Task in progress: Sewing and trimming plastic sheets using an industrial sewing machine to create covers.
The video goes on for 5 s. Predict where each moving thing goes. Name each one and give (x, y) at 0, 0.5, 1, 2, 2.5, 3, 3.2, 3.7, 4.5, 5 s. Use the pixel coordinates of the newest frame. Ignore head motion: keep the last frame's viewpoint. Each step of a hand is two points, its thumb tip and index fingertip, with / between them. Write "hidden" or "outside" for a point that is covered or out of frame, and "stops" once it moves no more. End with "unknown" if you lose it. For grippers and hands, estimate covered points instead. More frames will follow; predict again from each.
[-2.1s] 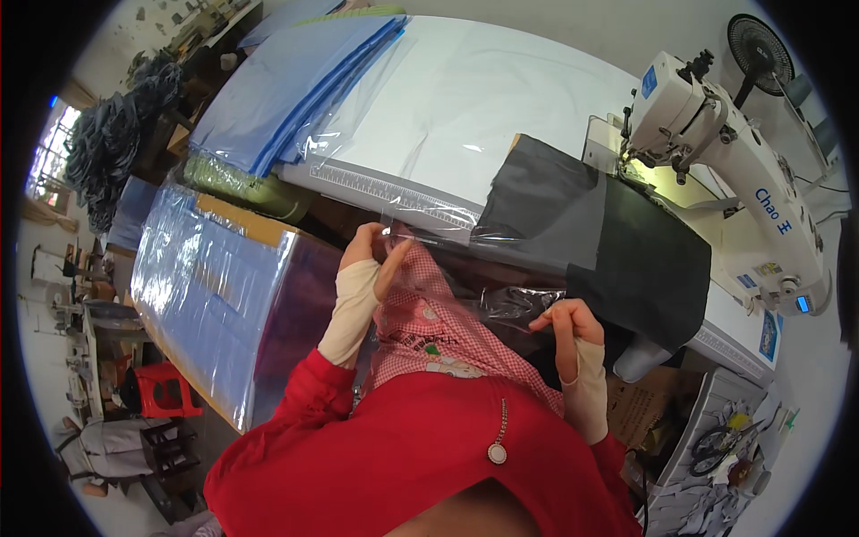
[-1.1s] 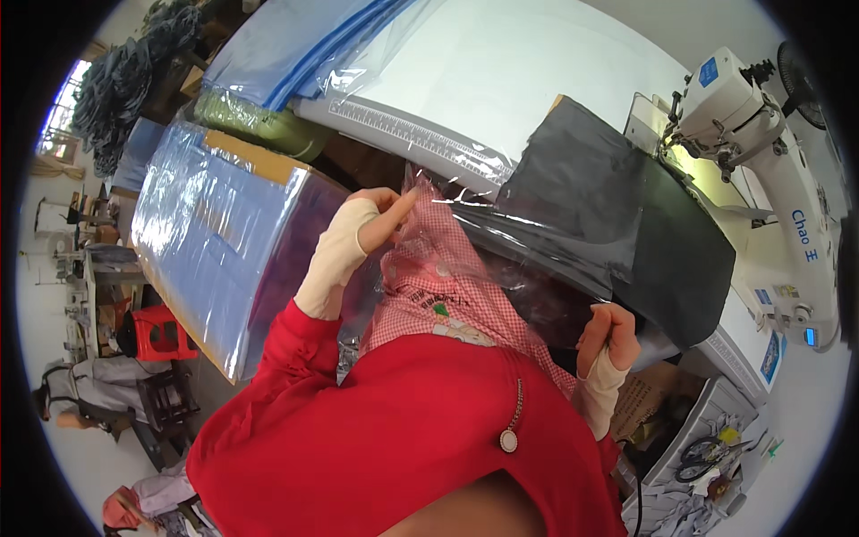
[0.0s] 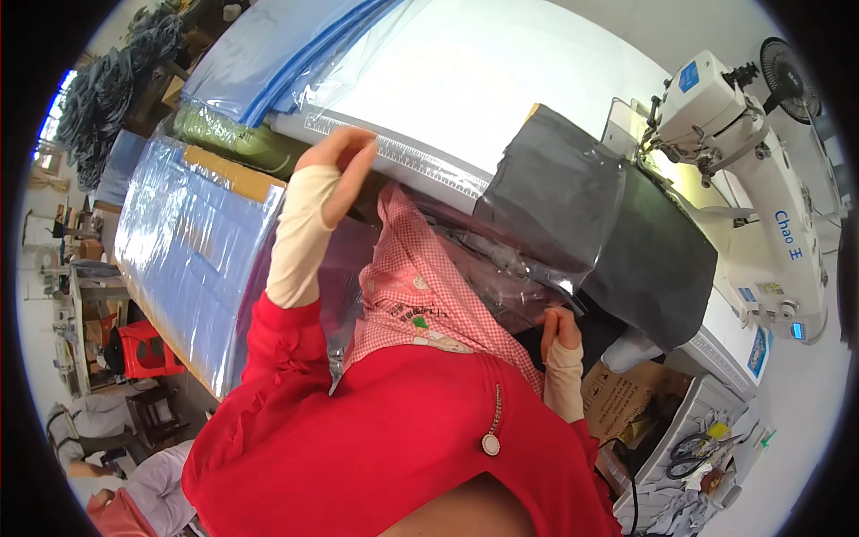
narrow clear plastic sheet: (490, 215) (510, 209) (512, 193) (491, 189) stops
wide clear plastic sheet: (268, 47) (268, 47) (268, 47) (268, 47) (244, 34) (267, 28) (257, 26) (279, 32) (291, 29) (300, 17)
left hand: (375, 155)/(374, 146) (474, 242)/(492, 180) (513, 165)/(519, 122) (250, 108)/(250, 94) (225, 67)/(225, 83) (249, 63)/(237, 47) (268, 36)/(280, 12) outside outside (255, 29)/(254, 35)
right hand: (548, 314)/(549, 312) (552, 323)/(555, 318) (547, 251)/(557, 221) (574, 163)/(589, 131) (572, 161)/(584, 129) (575, 169)/(589, 136) (576, 165)/(589, 132) (578, 178)/(594, 144) (574, 182)/(592, 147) (571, 181)/(589, 146)

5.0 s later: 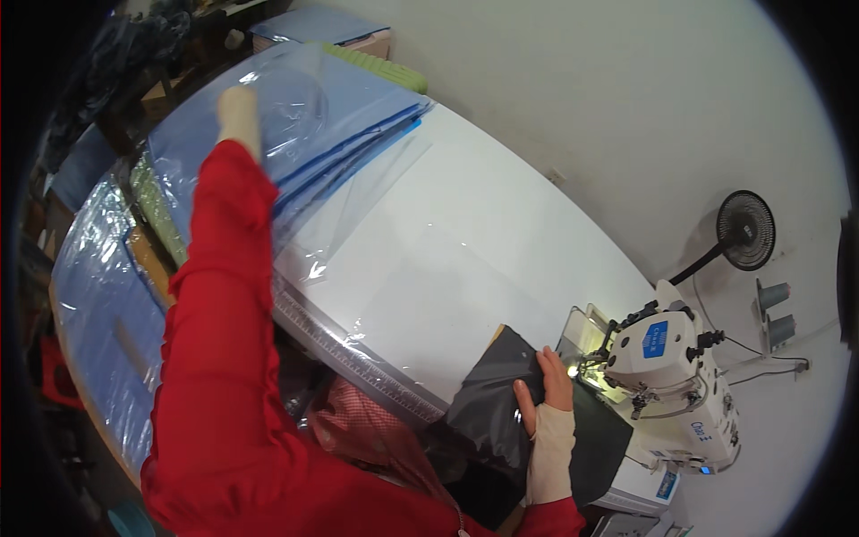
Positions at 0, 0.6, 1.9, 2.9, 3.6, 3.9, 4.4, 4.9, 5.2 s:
wide clear plastic sheet: (295, 121) (277, 125) (145, 116) (394, 297) (391, 304) (391, 309) (381, 327) (388, 323) (391, 322)
left hand: (247, 93)/(243, 99) (374, 100)/(374, 99) unknown
right hand: (519, 386)/(543, 356) (525, 381)/(548, 353) (525, 366)/(545, 341) (521, 359)/(542, 337) (493, 409)/(502, 384) (493, 404)/(501, 385) (497, 399)/(494, 388) (484, 400)/(487, 385) (489, 395)/(500, 369)

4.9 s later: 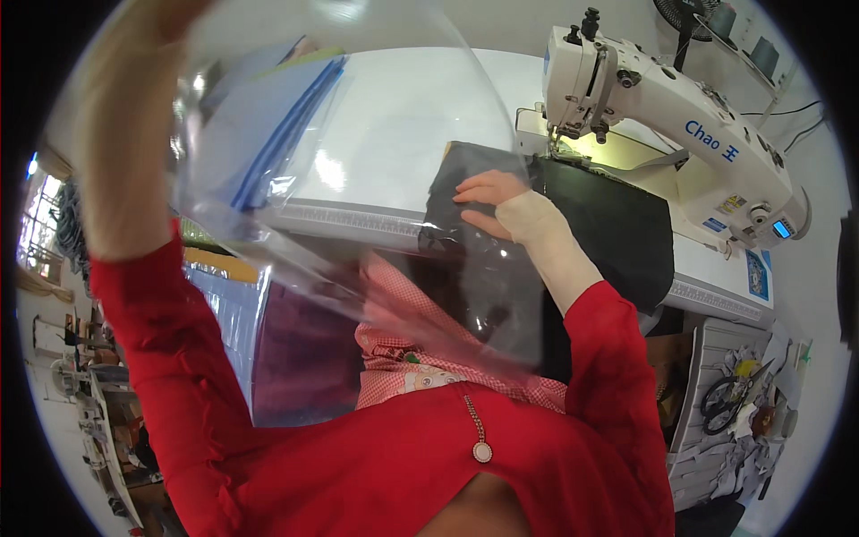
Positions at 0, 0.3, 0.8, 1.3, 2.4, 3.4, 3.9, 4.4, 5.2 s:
wide clear plastic sheet: (371, 200) (378, 201) (400, 209) (411, 204) (404, 214) hidden hidden hidden (433, 228)
right hand: (468, 215)/(462, 200) (467, 206)/(462, 178) (540, 161)/(494, 185) (509, 236)/(504, 231) (533, 296)/(530, 301) (473, 265)/(473, 264) (459, 229)/(458, 230) (492, 218)/(488, 219) (497, 335)/(500, 329)

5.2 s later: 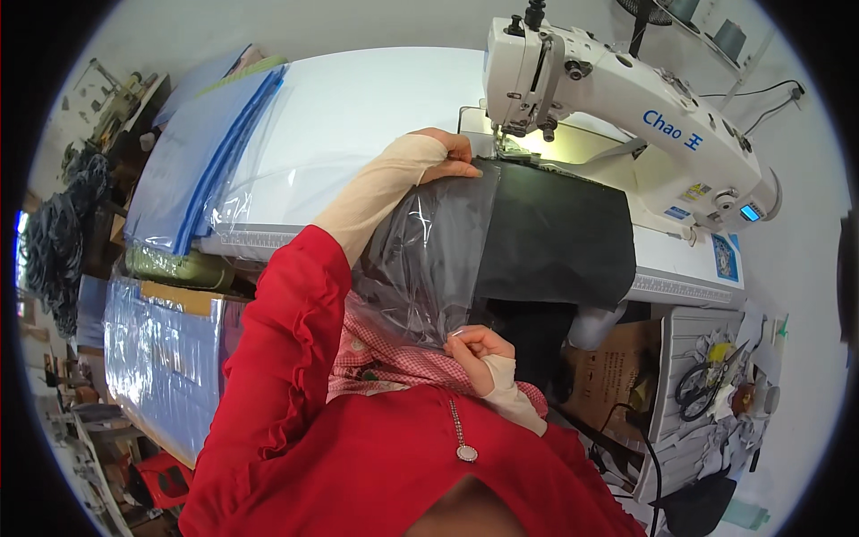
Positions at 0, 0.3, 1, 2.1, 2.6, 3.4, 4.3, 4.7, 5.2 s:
wide clear plastic sheet: (376, 242) (376, 242) (380, 245) (387, 235) (389, 232) (391, 230) (392, 231) (401, 237) (379, 247)
left hand: (475, 173)/(461, 163) (470, 178)/(460, 167) (471, 176)/(460, 168) (474, 167)/(489, 163) (476, 164)/(490, 162) (476, 162)/(489, 159) (474, 145)/(484, 142) (396, 174)/(376, 173) (315, 282)/(304, 268)
right hand: (452, 346)/(455, 340) (453, 344)/(458, 340) (459, 332)/(453, 325) (468, 318)/(457, 314) (473, 318)/(463, 313) (485, 314)/(475, 307) (491, 296)/(481, 293) (484, 319)/(484, 311) (481, 344)/(475, 341)

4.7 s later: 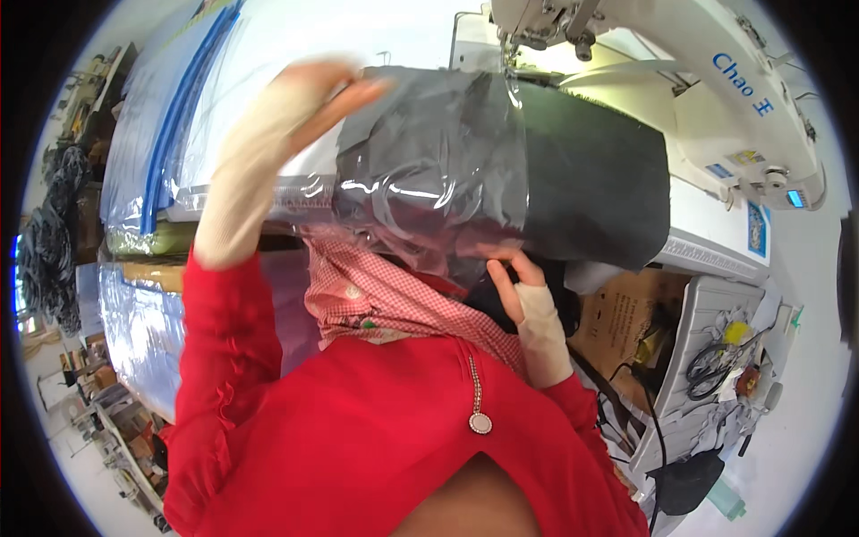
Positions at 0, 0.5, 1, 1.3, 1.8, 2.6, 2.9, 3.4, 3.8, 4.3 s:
narrow clear plastic sheet: (416, 181) (416, 181) (416, 181) (416, 181) (403, 197) (400, 272) (408, 295) (412, 323) (403, 324) (389, 326)
wide clear plastic sheet: (383, 175) (359, 187) (345, 216) (312, 287) (343, 264) (357, 344) (369, 377) (372, 398) (360, 393) (345, 388)
left hand: (362, 106)/(338, 107) (295, 232)/(281, 217) (286, 226)/(279, 213) (129, 341)/(130, 324) (344, 282)/(336, 240) (245, 375)/(241, 364) (255, 406)/(231, 352) (261, 440)/(217, 368) (241, 416)/(224, 370) (242, 395)/(242, 400)
right hand: (486, 267)/(485, 258) (482, 295)/(476, 290) (501, 349)/(493, 339) (496, 350)/(494, 341) (487, 367)/(484, 359) (485, 423)/(485, 377) (490, 451)/(513, 393) (486, 454)/(479, 447) (484, 450)/(479, 459) (469, 459)/(456, 454)

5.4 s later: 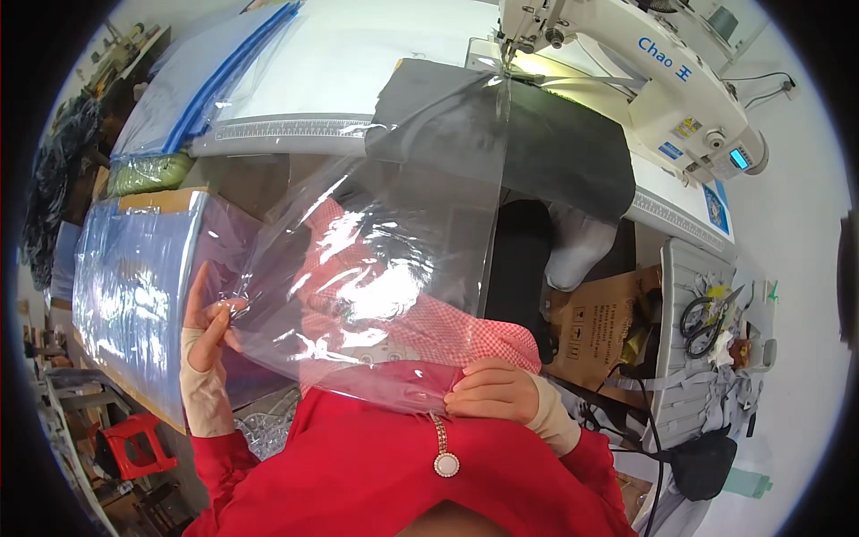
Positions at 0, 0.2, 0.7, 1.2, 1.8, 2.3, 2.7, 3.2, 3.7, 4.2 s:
narrow clear plastic sheet: (400, 222) (395, 233) (395, 277) (395, 289) (400, 255) (400, 227) (417, 170) (429, 126) (436, 108) (439, 74)
wide clear plastic sheet: (369, 248) (366, 253) (369, 293) (370, 299) (370, 280) (374, 249) (384, 178) (398, 127) (404, 107) (402, 67)
left hand: (226, 311)/(205, 269) (234, 323)/(214, 275) (241, 330)/(218, 271) (241, 347)/(222, 273) (241, 340)/(223, 282) (246, 338)/(232, 280) (255, 279)/(241, 229) (271, 216)/(262, 173) (277, 186)/(265, 143) (313, 95)/(307, 70)
right hand: (473, 415)/(454, 405) (478, 415)/(458, 404) (470, 421)/(476, 421) (466, 421)/(477, 427) (487, 424)/(469, 412) (494, 414)/(475, 402) (509, 342)/(506, 329) (521, 261)/(517, 248) (511, 227)/(520, 216) (510, 142)/(516, 133)

